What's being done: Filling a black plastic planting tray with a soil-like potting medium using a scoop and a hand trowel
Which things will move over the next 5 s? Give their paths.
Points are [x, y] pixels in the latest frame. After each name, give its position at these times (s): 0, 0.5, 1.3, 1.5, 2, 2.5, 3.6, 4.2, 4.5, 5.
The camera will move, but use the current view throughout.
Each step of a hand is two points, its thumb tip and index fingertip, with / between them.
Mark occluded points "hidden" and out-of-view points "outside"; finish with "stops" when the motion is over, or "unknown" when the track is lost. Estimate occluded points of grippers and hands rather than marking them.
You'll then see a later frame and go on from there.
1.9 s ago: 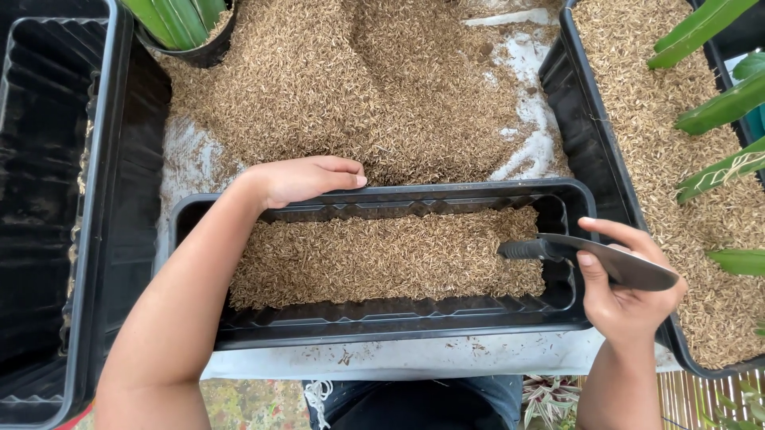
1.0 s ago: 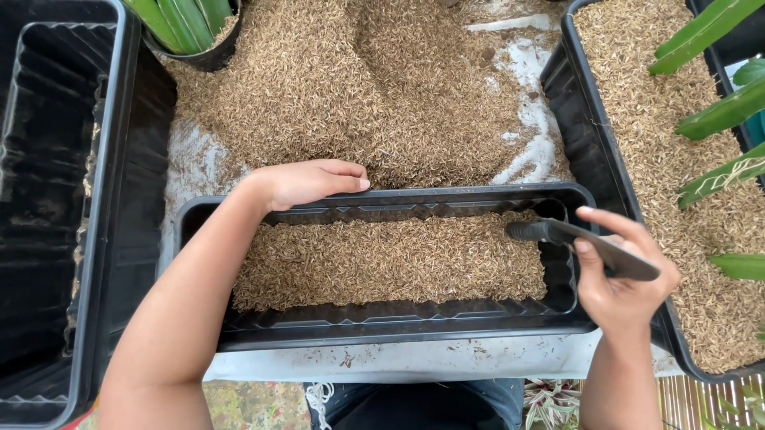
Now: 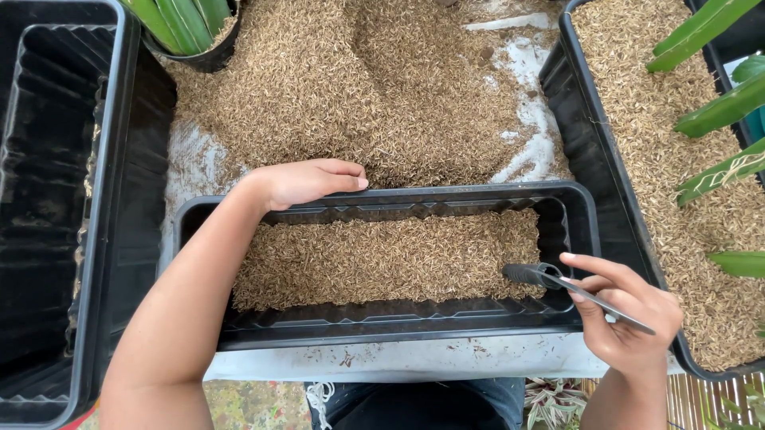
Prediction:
black hand trowel: [571, 288] [570, 308] [566, 262] [557, 243] [558, 239] [560, 275] [556, 244] [559, 248] [543, 266] [546, 289]
right hand: [576, 287]/[592, 316] [581, 308]/[595, 329] [568, 261]/[584, 284] [559, 241]/[576, 270] [562, 237]/[564, 241] [563, 274]/[573, 296] [555, 241]/[556, 234] [561, 246]/[563, 253] [542, 267]/[557, 294] [550, 290]/[566, 318]

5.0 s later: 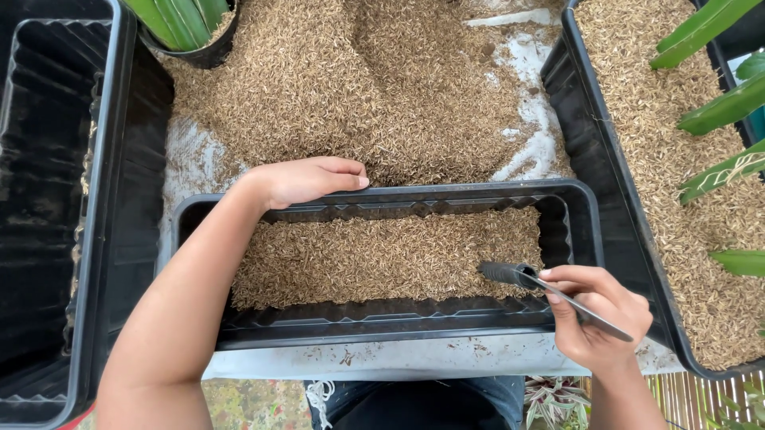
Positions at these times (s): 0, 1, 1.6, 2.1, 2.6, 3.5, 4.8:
black hand trowel: [546, 288] [534, 275] [524, 252] [538, 232] [523, 241] [506, 279] [498, 293]
left hand: [368, 183]/[356, 197] [366, 182]/[358, 197] [366, 183]/[357, 197] [367, 182]/[363, 199] [367, 182]/[357, 197] [359, 178]/[372, 188] [367, 183]/[357, 197]
right hand: [551, 289]/[566, 317] [534, 274]/[543, 292] [527, 253]/[531, 264] [539, 230]/[537, 221] [530, 238]/[538, 255] [506, 272]/[531, 305] [500, 294]/[524, 315]

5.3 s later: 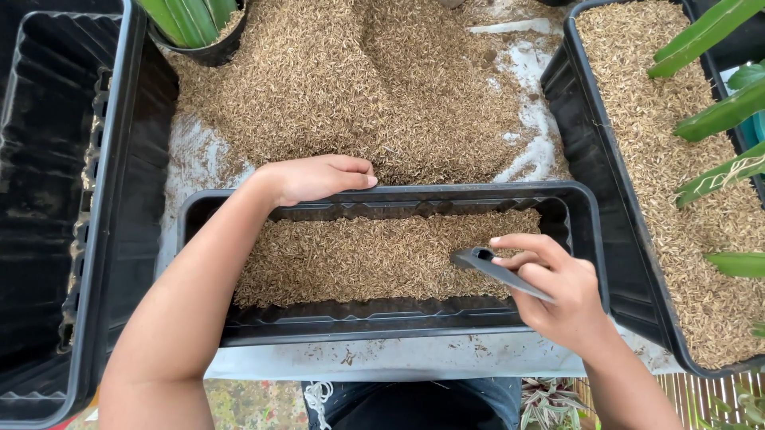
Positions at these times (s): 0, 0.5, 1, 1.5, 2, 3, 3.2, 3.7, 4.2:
black hand trowel: [493, 270] [501, 230] [541, 231] [571, 235] [577, 267] [514, 294] [496, 295] [471, 306] [451, 312]
right hand: [507, 265]/[525, 296] [505, 223]/[527, 249] [543, 227]/[559, 244] [575, 231]/[590, 258] [581, 265]/[587, 288] [529, 293]/[553, 325] [508, 292]/[536, 323] [491, 298]/[514, 327] [469, 306]/[493, 329]

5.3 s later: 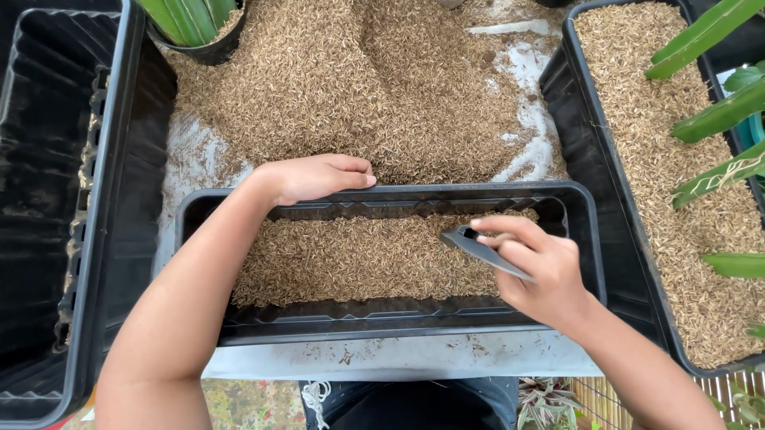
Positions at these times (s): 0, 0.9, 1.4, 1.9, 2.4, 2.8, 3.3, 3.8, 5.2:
black hand trowel: [479, 251] [448, 267] [427, 264] [417, 255] [425, 254] [529, 131] [509, 28] [494, 54] [453, 86]
right hand: [492, 241]/[502, 271] [454, 260]/[474, 281] [429, 268]/[456, 269] [431, 263]/[426, 231] [473, 272]/[474, 244] [559, 167]/[588, 182] [516, 43]/[545, 44] [498, 74]/[511, 88] [458, 95]/[465, 108]

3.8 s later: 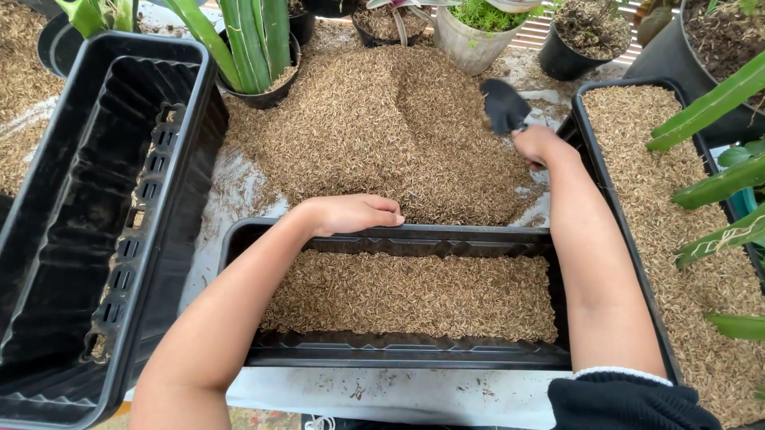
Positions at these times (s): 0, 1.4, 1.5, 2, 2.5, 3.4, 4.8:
black hand trowel: [510, 116] [474, 140] [475, 140] [474, 145] [473, 144] [466, 132] [335, 271]
right hand: [514, 133]/[524, 145] [478, 149]/[483, 160] [475, 147]/[485, 161] [484, 125]/[488, 159] [484, 125]/[490, 158] [495, 124]/[497, 156] [356, 286]/[380, 275]

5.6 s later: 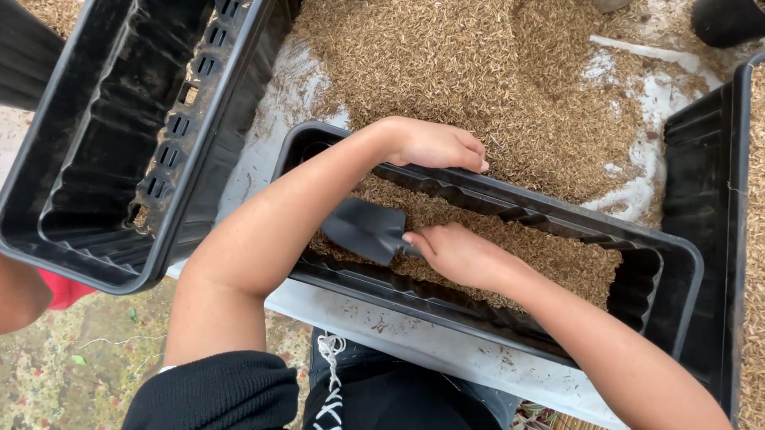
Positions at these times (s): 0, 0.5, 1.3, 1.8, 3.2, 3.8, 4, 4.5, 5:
black hand trowel: [380, 235] [430, 224] [430, 245] [449, 236] [425, 256] [620, 180] [607, 160] [551, 108] [565, 105]
right hand: [409, 234]/[421, 252] [456, 230]/[469, 248] [462, 251]/[471, 244] [489, 244]/[497, 238] [450, 268]/[474, 260] [648, 178]/[679, 214] [624, 160]/[661, 192] [559, 105]/[555, 137] [578, 99]/[566, 130]

